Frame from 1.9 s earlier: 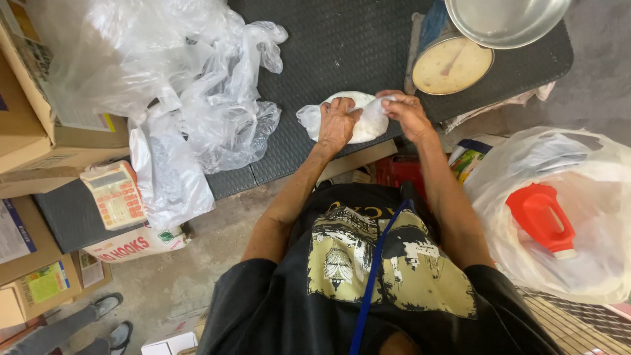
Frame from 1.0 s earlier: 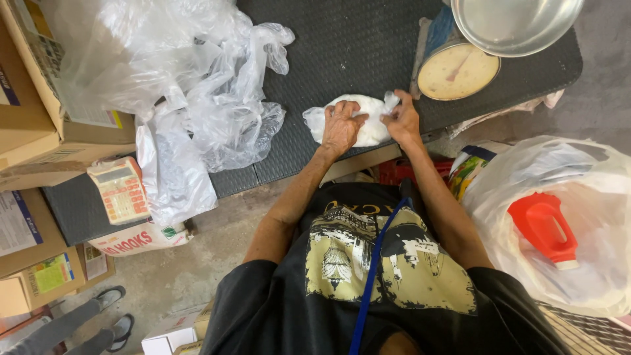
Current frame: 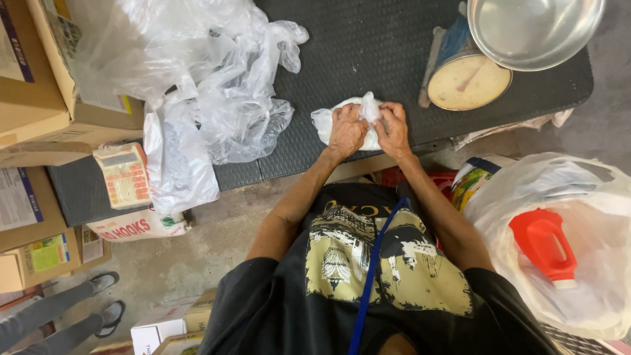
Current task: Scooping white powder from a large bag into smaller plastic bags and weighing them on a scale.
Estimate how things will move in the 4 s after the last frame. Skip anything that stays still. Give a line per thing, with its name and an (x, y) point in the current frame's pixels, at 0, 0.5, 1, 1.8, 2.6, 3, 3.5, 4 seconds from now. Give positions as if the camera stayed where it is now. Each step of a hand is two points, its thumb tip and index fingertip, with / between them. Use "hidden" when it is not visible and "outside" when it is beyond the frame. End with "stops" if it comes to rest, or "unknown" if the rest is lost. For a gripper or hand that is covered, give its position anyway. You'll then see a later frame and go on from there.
left hand: (365, 130)/(365, 129) (359, 125)/(365, 115) (340, 127)/(335, 117) (362, 104)/(361, 103) (394, 105)/(402, 94) (366, 112)/(369, 108) (365, 107)/(364, 104) (365, 128)/(364, 125)
right hand: (374, 122)/(376, 113) (383, 109)/(381, 99) (376, 109)/(382, 101) (383, 112)/(378, 104) (374, 114)/(373, 107) (370, 111)/(370, 112) (372, 109)/(366, 112) (374, 118)/(380, 113)

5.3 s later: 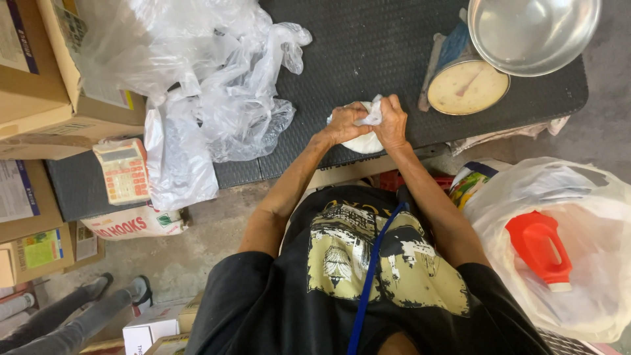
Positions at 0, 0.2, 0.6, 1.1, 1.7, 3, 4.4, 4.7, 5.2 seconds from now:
left hand: (372, 131)/(371, 119) (374, 109)/(372, 117) (377, 111)/(376, 109) (358, 107)/(358, 103) (358, 103)/(357, 99) (369, 103)/(362, 99) (366, 120)/(365, 113) (378, 124)/(388, 115) (368, 124)/(374, 115)
right hand: (368, 110)/(379, 106) (373, 107)/(381, 109) (378, 116)/(381, 112) (380, 138)/(383, 136) (385, 148)/(388, 145) (378, 108)/(382, 101) (374, 114)/(371, 108) (376, 124)/(373, 119) (381, 107)/(387, 101)

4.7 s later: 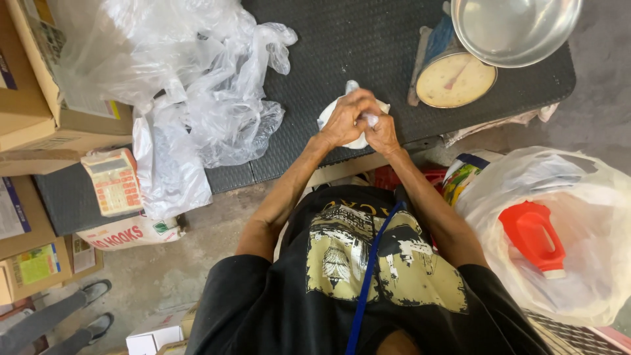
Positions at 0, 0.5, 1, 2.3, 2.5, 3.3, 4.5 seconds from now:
left hand: (365, 121)/(375, 111) (356, 121)/(362, 111) (361, 112)/(359, 107) (358, 111)/(359, 106) (358, 109)/(358, 105) (351, 113)/(341, 115) (335, 134)/(329, 112)
right hand: (365, 120)/(362, 115) (368, 103)/(374, 97) (361, 112)/(359, 105) (367, 116)/(370, 105) (364, 119)/(367, 112) (359, 122)/(361, 106) (359, 123)/(354, 113)

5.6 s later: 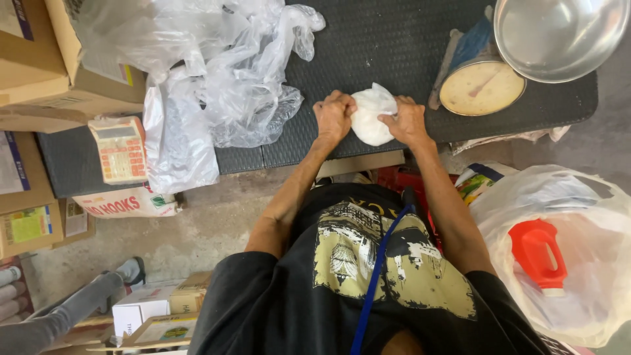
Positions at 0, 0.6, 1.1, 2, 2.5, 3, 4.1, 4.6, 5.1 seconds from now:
small bag of white powder: (373, 115) (374, 111) (361, 112) (371, 110) (407, 106) (391, 96) (381, 103) stops
clear plastic bag: (300, 30) (300, 30) (300, 30) (329, 42) (330, 39) (322, 49) (351, 106) (346, 107) (337, 109)
left hand: (354, 107)/(354, 107) (331, 112)/(330, 104) (342, 107)/(369, 110) (307, 21)/(317, 19) (327, 59)/(313, 33) (334, 105)/(339, 76) (321, 109)/(321, 100) (316, 106)/(316, 98) (290, 83)/(299, 84)
right hand: (378, 119)/(388, 106) (396, 105)/(398, 102) (393, 107)/(394, 104) (395, 110)/(399, 109) (425, 107)/(430, 103) (394, 98)/(398, 94) (398, 74)/(393, 80) (403, 75)/(388, 78) (365, 114)/(364, 113)

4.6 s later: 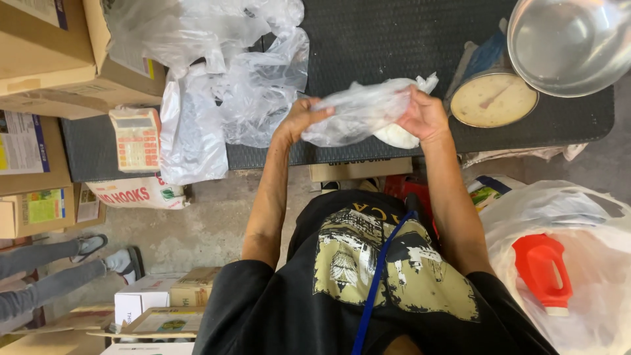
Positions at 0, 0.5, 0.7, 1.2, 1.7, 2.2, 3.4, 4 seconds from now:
small bag of white powder: (399, 120) (399, 120) (399, 120) (399, 120) (390, 124) (367, 135) (365, 106) (379, 110)
clear plastic bag: (357, 113) (348, 115) (352, 119) (344, 103) (353, 104) (385, 112) (377, 111) (382, 106)
left hand: (327, 111)/(327, 103) (302, 87)/(312, 88) (327, 121)/(328, 97) (309, 113)/(306, 108) (323, 116)/(326, 113) (346, 117)/(353, 115) (360, 118)/(335, 102) (349, 104)/(352, 106)
right hand: (414, 85)/(399, 88) (374, 122)/(374, 121) (399, 97)/(391, 104) (413, 113)/(450, 99) (409, 119)/(419, 117) (390, 129)/(389, 133) (397, 108)/(418, 89) (419, 109)/(423, 101)

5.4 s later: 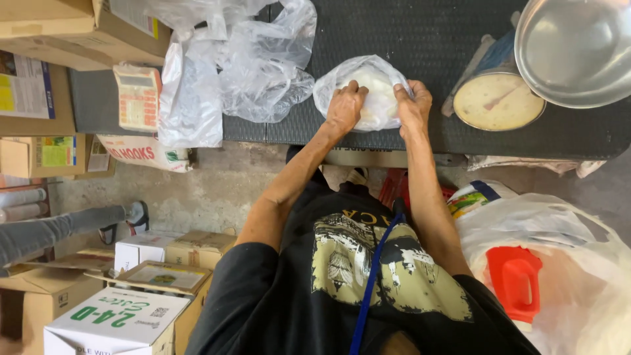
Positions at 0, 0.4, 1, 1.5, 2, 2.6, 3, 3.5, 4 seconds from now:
small bag of white powder: (373, 98) (368, 112) (361, 106) (359, 95) (372, 92) outside outside outside outside
clear plastic bag: (363, 91) (369, 112) (362, 106) (360, 92) (368, 87) outside outside outside outside
clear plastic bag: hidden hidden (276, 51) (276, 51) (276, 51) (276, 51) (276, 51) (276, 39) (313, 37)
left hand: (356, 103)/(364, 94) (336, 106)/(327, 103) (306, 87)/(310, 88) (330, 78)/(326, 72) (351, 75)/(349, 59) outside outside outside outside
right hand: (397, 84)/(397, 85) (400, 96)/(398, 98) (409, 96)/(406, 93) (374, 89)/(376, 72) (342, 80)/(348, 59) outside outside outside (326, 0)/(325, 1)

